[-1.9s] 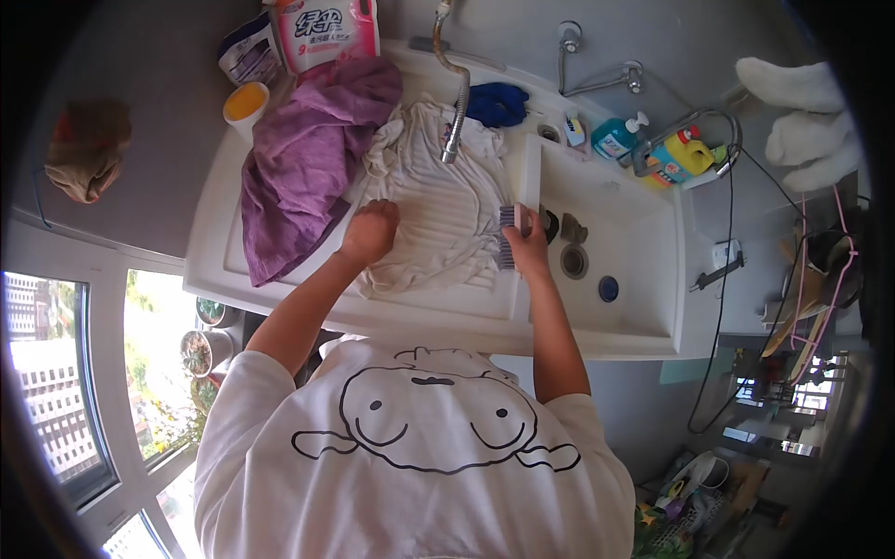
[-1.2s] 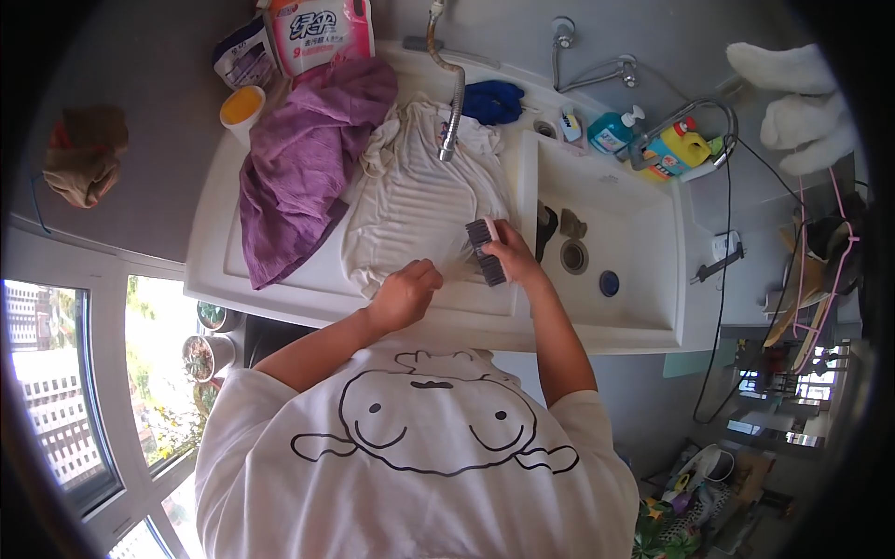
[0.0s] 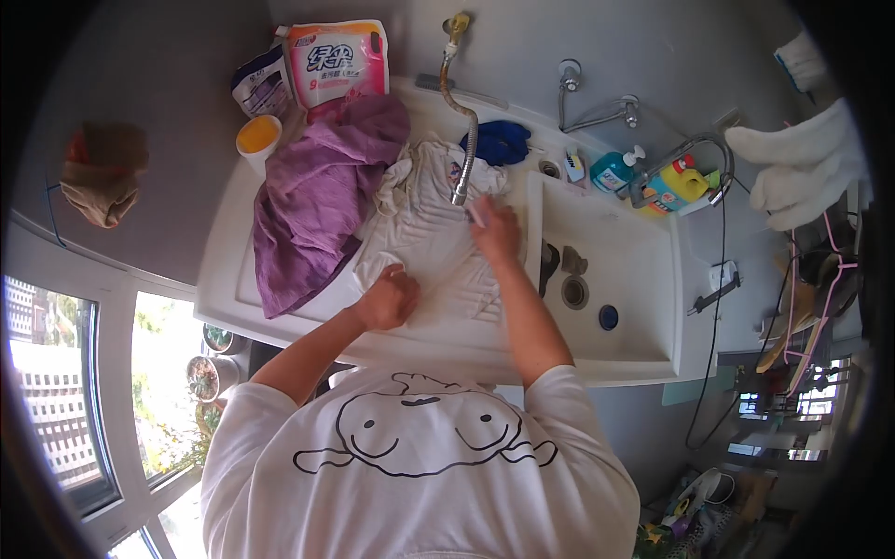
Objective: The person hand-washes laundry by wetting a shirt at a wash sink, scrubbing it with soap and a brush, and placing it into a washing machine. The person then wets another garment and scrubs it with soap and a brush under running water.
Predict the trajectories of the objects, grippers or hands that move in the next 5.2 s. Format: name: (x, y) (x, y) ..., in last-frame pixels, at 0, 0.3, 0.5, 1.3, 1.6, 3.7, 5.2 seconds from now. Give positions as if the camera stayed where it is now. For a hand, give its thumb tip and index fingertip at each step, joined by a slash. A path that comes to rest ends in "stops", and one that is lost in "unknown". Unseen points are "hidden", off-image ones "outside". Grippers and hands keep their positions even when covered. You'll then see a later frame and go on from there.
white shirt: (436, 238) (430, 239) (430, 238) (441, 235) (459, 253) (458, 254) hidden
scrubbing brush: (475, 221) (482, 259) (489, 256) (542, 203) (540, 218) (502, 220) (470, 188)
left hand: (410, 295)/(406, 294) (355, 353)/(351, 348) (379, 316)/(373, 302) (446, 327)/(447, 322) (428, 238)/(423, 207) (415, 215)/(406, 194) unknown
right hand: (468, 230)/(478, 200) (482, 268)/(495, 234) (488, 266)/(503, 230) (532, 194)/(538, 185) (530, 228)/(553, 204) (498, 221)/(518, 198) (461, 186)/(466, 175)

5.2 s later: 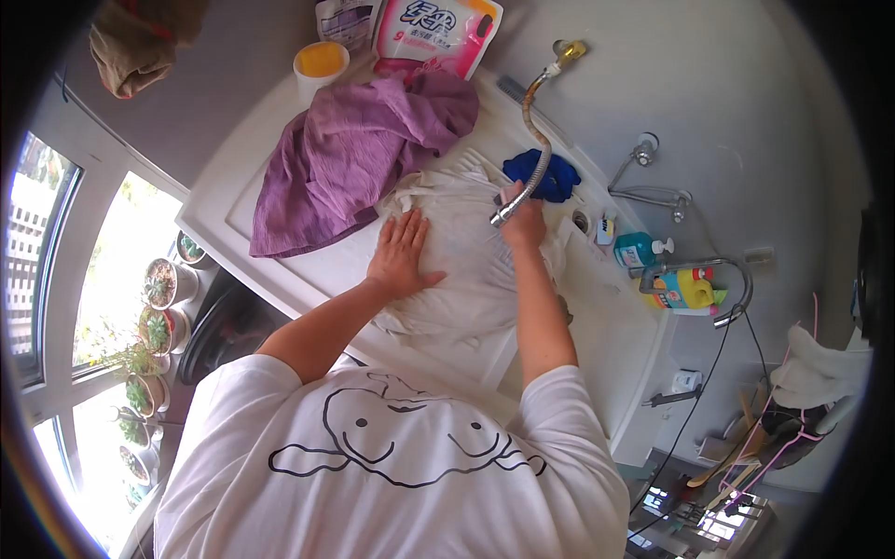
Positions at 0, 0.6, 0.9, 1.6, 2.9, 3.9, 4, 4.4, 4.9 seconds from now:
scrubbing brush: (506, 210) (461, 209) (460, 215) (501, 226) (443, 207) (507, 258) (441, 272) (529, 285) (413, 271)
right hand: (499, 204)/(508, 195) (460, 224)/(472, 194) (458, 234)/(469, 202) (491, 238)/(513, 212) (446, 233)/(458, 199) (494, 275)/(519, 246) (447, 291)/(468, 256) (541, 293)/(535, 269) (457, 290)/(443, 280)

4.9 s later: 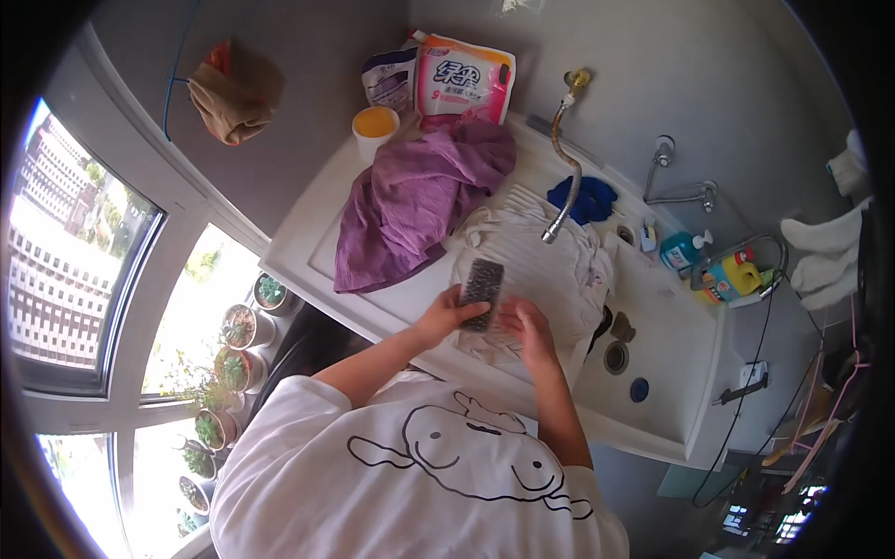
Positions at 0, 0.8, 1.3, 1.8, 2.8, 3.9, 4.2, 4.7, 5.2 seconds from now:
white shirt: (538, 279) (520, 286) (526, 275) (526, 264) (530, 278) (538, 266) (524, 299) (525, 298) (535, 278)
scrubbing brush: (481, 295) (397, 250) (388, 251) stops
left hand: (486, 307)/(485, 293) (393, 252)/(387, 225) (503, 241)/(503, 228) (526, 243)/(525, 231) (525, 267)/(532, 249) (539, 254)/(543, 227) (517, 321)/(524, 290) (523, 311)/(529, 284) (538, 283)/(541, 265)
right hand: (521, 305)/(508, 299) (561, 300)/(572, 299) (588, 265)/(591, 263) (537, 251)/(545, 246) (540, 256)/(540, 261) (550, 239)/(551, 248) (523, 307)/(531, 297) (526, 296)/(535, 290) (541, 271)/(543, 269)

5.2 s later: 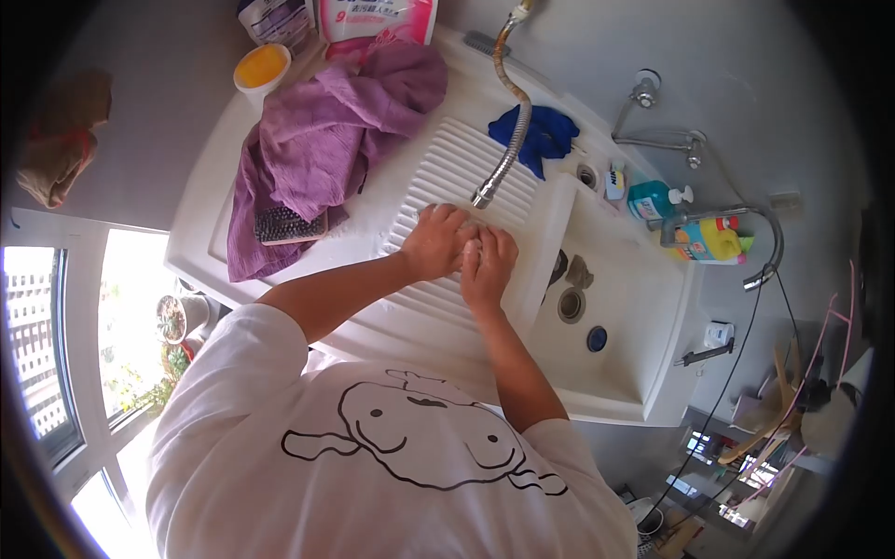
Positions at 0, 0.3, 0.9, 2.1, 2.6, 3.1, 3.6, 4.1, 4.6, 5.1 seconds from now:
white shirt: (468, 245) (478, 229) (475, 243) (497, 285) (469, 314) (269, 418) (337, 296) (363, 288) hidden hidden
left hand: (473, 248)/(477, 225) (482, 237)/(480, 222) (471, 253)/(465, 234) (480, 321)/(466, 269) (476, 324)/(477, 287) (264, 431)/(274, 391) (334, 295)/(346, 286) (349, 286)/(340, 273) (371, 270)/(363, 261) (285, 355)/(281, 347)
right hand: (475, 238)/(478, 233) (494, 217)/(486, 225) (483, 240)/(488, 235) (533, 274)/(499, 254) (519, 327)/(488, 291) (432, 258)/(439, 235) (419, 263)/(427, 237) (442, 256)/(456, 228) (447, 251)/(459, 226) (430, 258)/(437, 235)

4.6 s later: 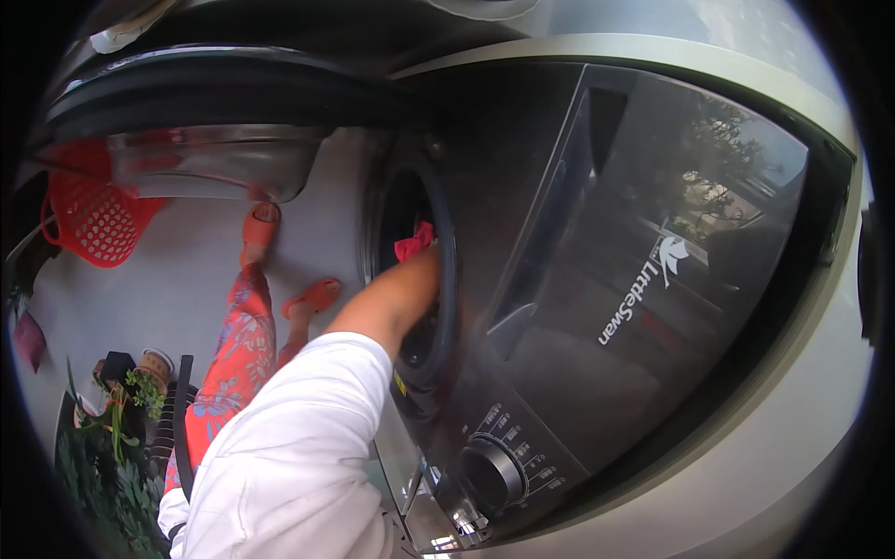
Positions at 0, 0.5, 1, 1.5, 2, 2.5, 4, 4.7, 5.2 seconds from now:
scrubbing brush: (730, 422) (730, 422) (730, 422) (730, 422) (730, 422) (730, 422) (713, 452) (689, 523) (580, 551)
purple garment: (753, 353) (753, 353) (753, 353) (753, 353) (753, 353) (753, 353) (753, 353) (754, 375) (681, 438)
blue cloth: (668, 442) (668, 442) (668, 442) (668, 442) (669, 458) (608, 526) (671, 447) stops
left hand: (460, 254)/(467, 233) (347, 350)/(361, 326) (617, 502)/(650, 488) (616, 508)/(650, 488) unknown
right hand: (618, 484)/(634, 473) (616, 484)/(634, 474) (626, 494)/(642, 491) (655, 463)/(659, 470) (659, 458)/(656, 458) outside/(560, 554) (691, 489)/(679, 472) (698, 523)/(706, 497) (588, 552)/(593, 537)

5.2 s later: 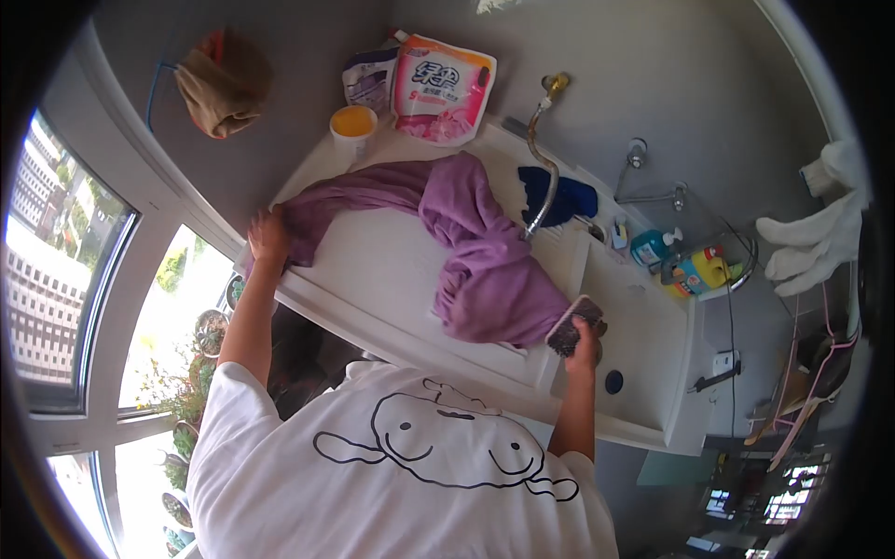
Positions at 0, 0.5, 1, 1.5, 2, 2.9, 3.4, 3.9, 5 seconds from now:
scrubbing brush: (573, 326) (582, 358) (570, 319) (540, 269) (566, 290) stops
purple garment: (454, 238) (472, 257) (407, 247) (408, 249) (407, 234) (443, 231) (430, 289) (434, 301) (417, 294)
left hand: (281, 228)/(282, 210) (464, 241)/(467, 227) (378, 283)/(363, 289) (418, 294)/(418, 300) (498, 260)/(507, 247) (355, 241)/(340, 220) (418, 260)/(407, 233) (313, 207)/(307, 175) (497, 367)/(509, 335)
right hand: (576, 318)/(577, 307) (583, 346)/(584, 338) (582, 306)/(577, 302) (546, 252)/(544, 261) (484, 307)/(487, 295) (593, 375)/(597, 361) (562, 371)/(553, 372) (568, 399)/(563, 395) (519, 377)/(532, 373)

